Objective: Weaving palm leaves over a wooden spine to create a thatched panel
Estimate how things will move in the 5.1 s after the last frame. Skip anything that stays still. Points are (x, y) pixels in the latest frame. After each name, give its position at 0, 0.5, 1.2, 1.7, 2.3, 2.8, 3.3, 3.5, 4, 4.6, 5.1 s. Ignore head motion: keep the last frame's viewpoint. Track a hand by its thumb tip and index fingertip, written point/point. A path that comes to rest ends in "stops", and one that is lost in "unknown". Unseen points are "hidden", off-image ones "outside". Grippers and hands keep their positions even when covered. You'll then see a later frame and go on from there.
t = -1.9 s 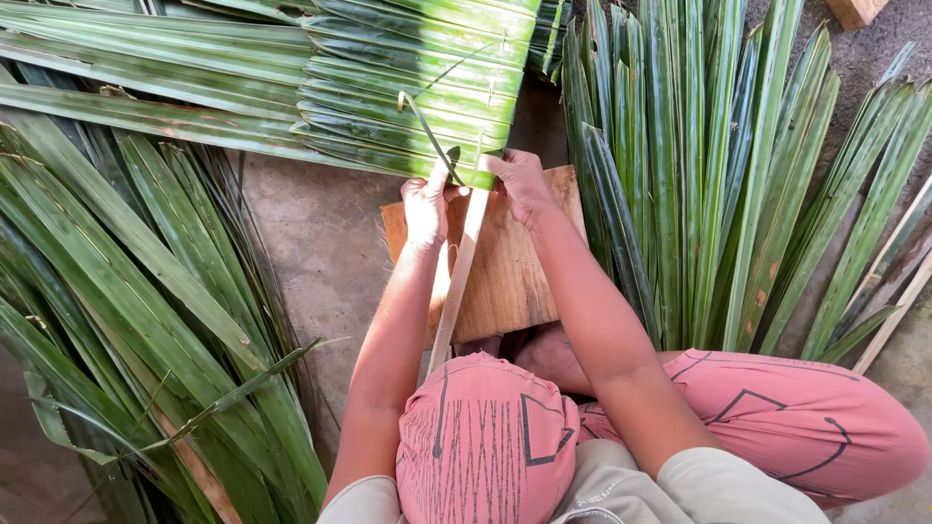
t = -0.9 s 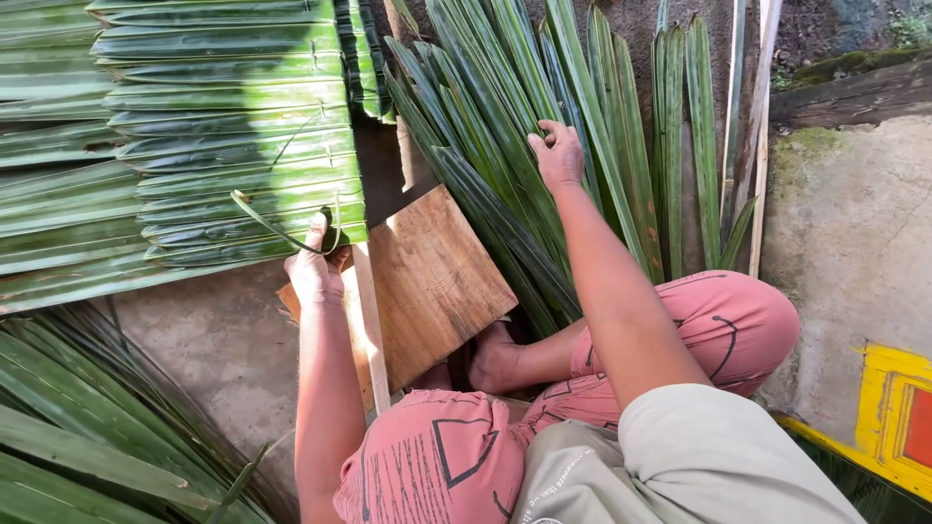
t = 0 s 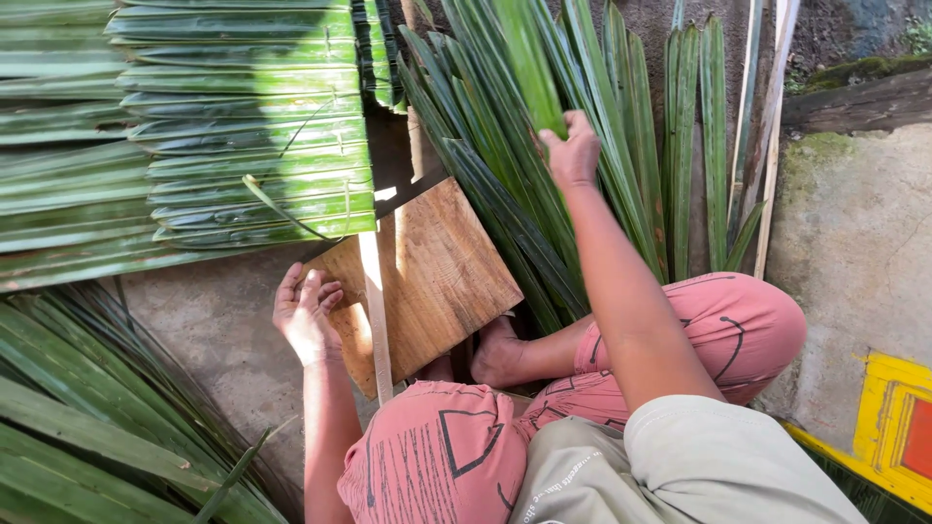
thatched palm panel on wooden spine: (245, 124) (262, 173) (262, 175) (262, 175) (262, 175) (264, 181) (262, 181) (261, 182) (261, 187) (244, 196) (270, 186)
long green palm leaf: (536, 80) (419, 267) (412, 235) (409, 235) (408, 234) (417, 237) (428, 235) (437, 233) (424, 220) (305, 264) (255, 258)
left hand: (308, 273)/(296, 268) (350, 310)/(348, 292) (305, 247)/(312, 259) (308, 241)/(319, 254) (341, 239)/(351, 251) (344, 242)/(349, 253) (345, 244)/(349, 254) (347, 248)/(351, 258) (346, 248)/(348, 262) (213, 344)/(240, 298) (278, 278)/(282, 271)
right hand: (540, 132)/(557, 121) (398, 283)/(396, 269) (383, 246)/(385, 227) (381, 245)/(380, 225) (377, 246)/(377, 223) (387, 243)/(385, 233) (384, 253)/(399, 240) (363, 255)/(386, 245) (357, 244)/(358, 241) (344, 257)/(352, 257) (366, 239)/(372, 240)

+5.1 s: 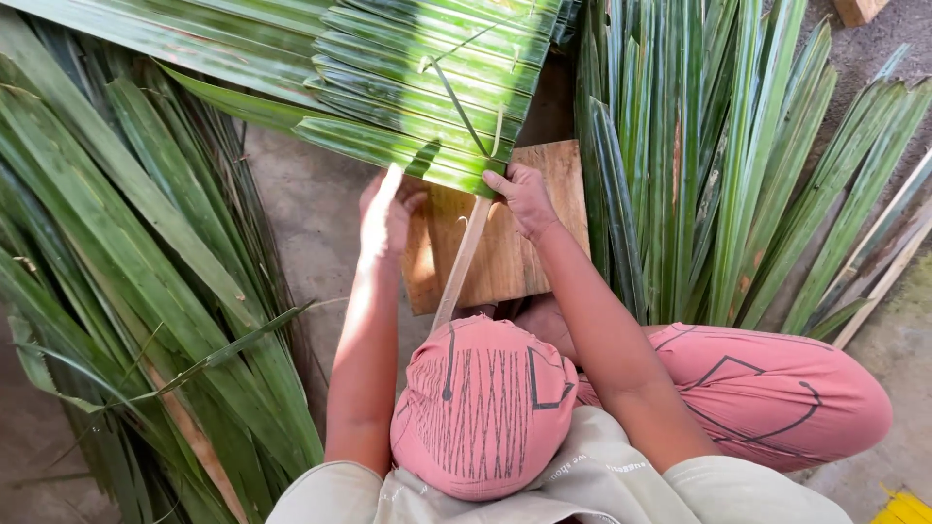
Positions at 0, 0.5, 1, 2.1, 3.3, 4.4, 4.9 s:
thatched palm panel on wooden spine: (425, 80) (425, 78) (428, 65) (424, 73) (405, 43) (391, 32) (405, 42)
long green palm leaf: (379, 143) (357, 135) (354, 142) (353, 114) (347, 116) (341, 112) (345, 120)
thin stitching strip: (460, 111) (460, 111) (460, 111) (460, 111) (460, 111) (410, 76) (487, 123)
left hand: (398, 168)/(400, 164) (450, 156)/(443, 159) (444, 155)/(442, 160) (457, 133)/(451, 143) (458, 104)/(443, 112) (450, 113)/(448, 118) (450, 103)/(437, 111)
right hand: (484, 170)/(486, 174) (482, 163)/(484, 165) (490, 180)/(486, 181) (490, 170)/(494, 191) (468, 105)/(468, 102) (384, 41)/(385, 38) (476, 68)/(480, 77)

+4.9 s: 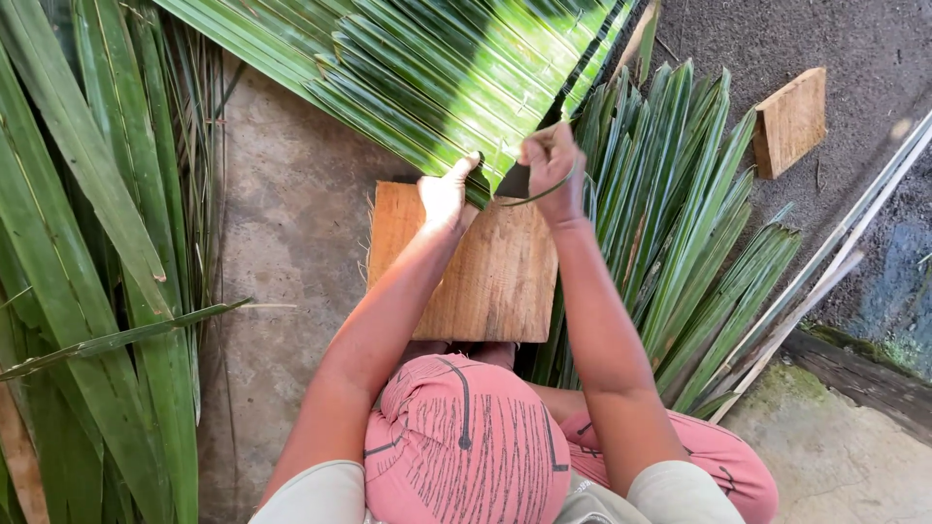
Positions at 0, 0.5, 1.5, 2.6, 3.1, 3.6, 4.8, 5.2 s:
thin stitching strip: (542, 192) (524, 215) (489, 218) (487, 169) (477, 160) (479, 163) (490, 157) (500, 154)
left hand: (483, 151)/(463, 152) (488, 154)/(466, 153) (492, 159)/(472, 158) (472, 168)/(458, 164) (473, 162)/(456, 158) stops
right hand: (527, 133)/(528, 142) (512, 149)/(518, 152) (515, 159)/(517, 167) (492, 165)/(500, 159) (501, 188)/(502, 188) (496, 170)/(500, 176) (501, 191)/(501, 185) (507, 173)/(502, 182)

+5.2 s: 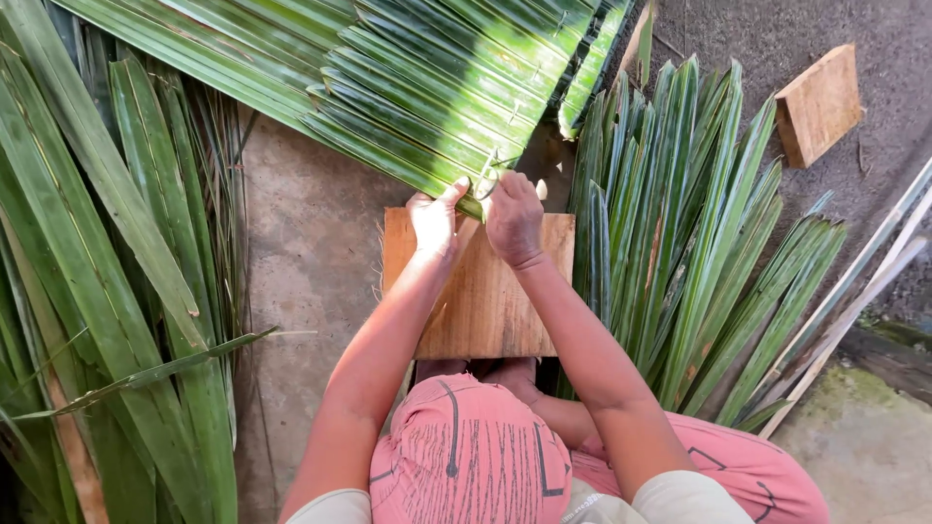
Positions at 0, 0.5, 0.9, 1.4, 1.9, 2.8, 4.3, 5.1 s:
thatched palm panel on wooden spine: (444, 90) (447, 91) (455, 106) (463, 111) (454, 103) (437, 88) (477, 99) (457, 140)
dark green palm leaf: hidden hidden hidden hidden hidden hidden (686, 250) (587, 299)
thin stitching strip: (486, 172) (474, 201) (475, 244) (483, 276) (480, 249) (475, 206) stops
left hand: (465, 179)/(452, 179) (475, 185)/(462, 183) (489, 166)/(471, 169) (498, 171)/(481, 174) (458, 266)/(462, 272) (449, 290)/(448, 268) (419, 293)/(420, 278) (463, 321)/(462, 307)
right hand: (493, 191)/(489, 200) (459, 226)/(457, 221) (465, 275)/(467, 315) (462, 330)/(480, 371) (571, 204)/(555, 187) (518, 152)/(528, 135) (683, 269)/(695, 266) (580, 295)/(579, 275)

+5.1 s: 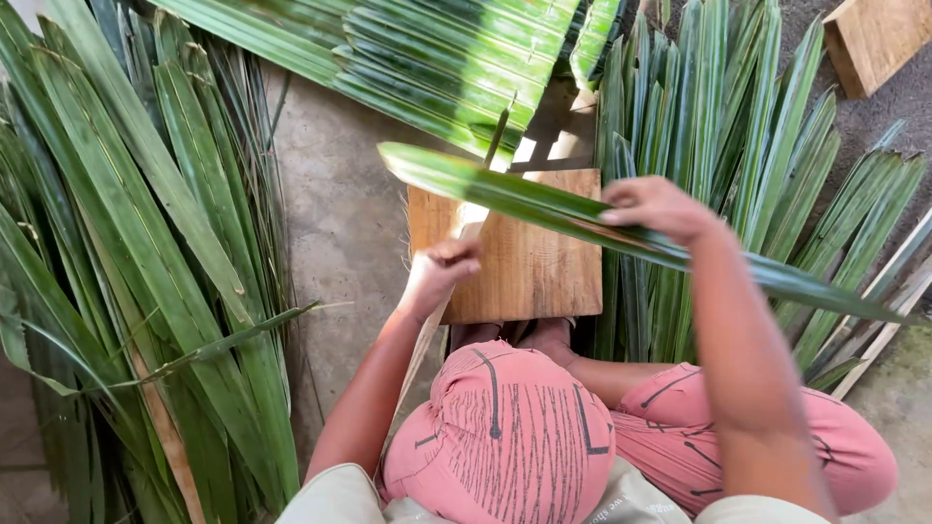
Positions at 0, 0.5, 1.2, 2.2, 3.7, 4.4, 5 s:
thatched palm panel on wooden spine: (451, 73) (428, 73) (428, 73) (428, 73) (431, 76) (433, 75) (441, 40)
dark green palm leaf: (612, 230) (543, 205) (537, 199) (533, 202) (560, 214) (560, 196) (547, 166)
left hand: (483, 265)/(480, 252) (423, 149)/(417, 164) (434, 141)/(427, 162) (471, 165)/(465, 179) (466, 165)/(463, 176) (464, 168)/(460, 176) (434, 162)/(476, 194)
right hand: (603, 225)/(601, 207) (498, 190)/(498, 175) (496, 181)/(499, 169) (503, 181)/(502, 169) (507, 201)/(518, 180) (478, 177)/(488, 175) (468, 164)/(479, 156)

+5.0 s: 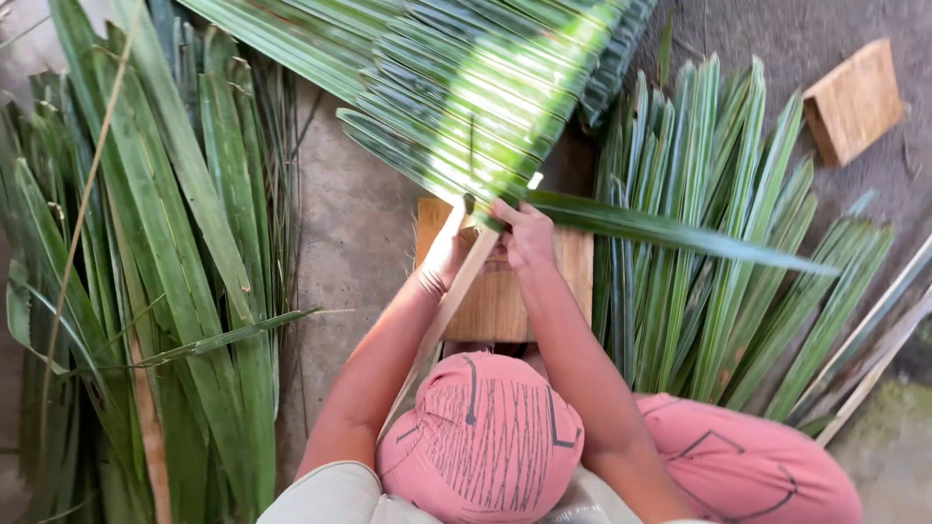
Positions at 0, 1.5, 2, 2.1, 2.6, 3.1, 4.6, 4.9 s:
dark green palm leaf: (561, 211) (384, 156) (392, 152) (384, 152) (390, 154) (394, 158) (384, 146) (394, 148)
left hand: (460, 196)/(494, 229) (474, 178)/(468, 182) (470, 179)/(465, 186) (474, 177)/(468, 184) (471, 183)/(467, 187) (466, 179)/(463, 189) (472, 176)/(466, 177) (473, 177)/(463, 178)
right hand: (490, 201)/(500, 196) (512, 210)/(504, 215) (518, 208)/(509, 215) (515, 208)/(512, 212) (516, 205)/(517, 205) (508, 213)/(508, 212) (526, 184)/(528, 190) (516, 210)/(508, 214)

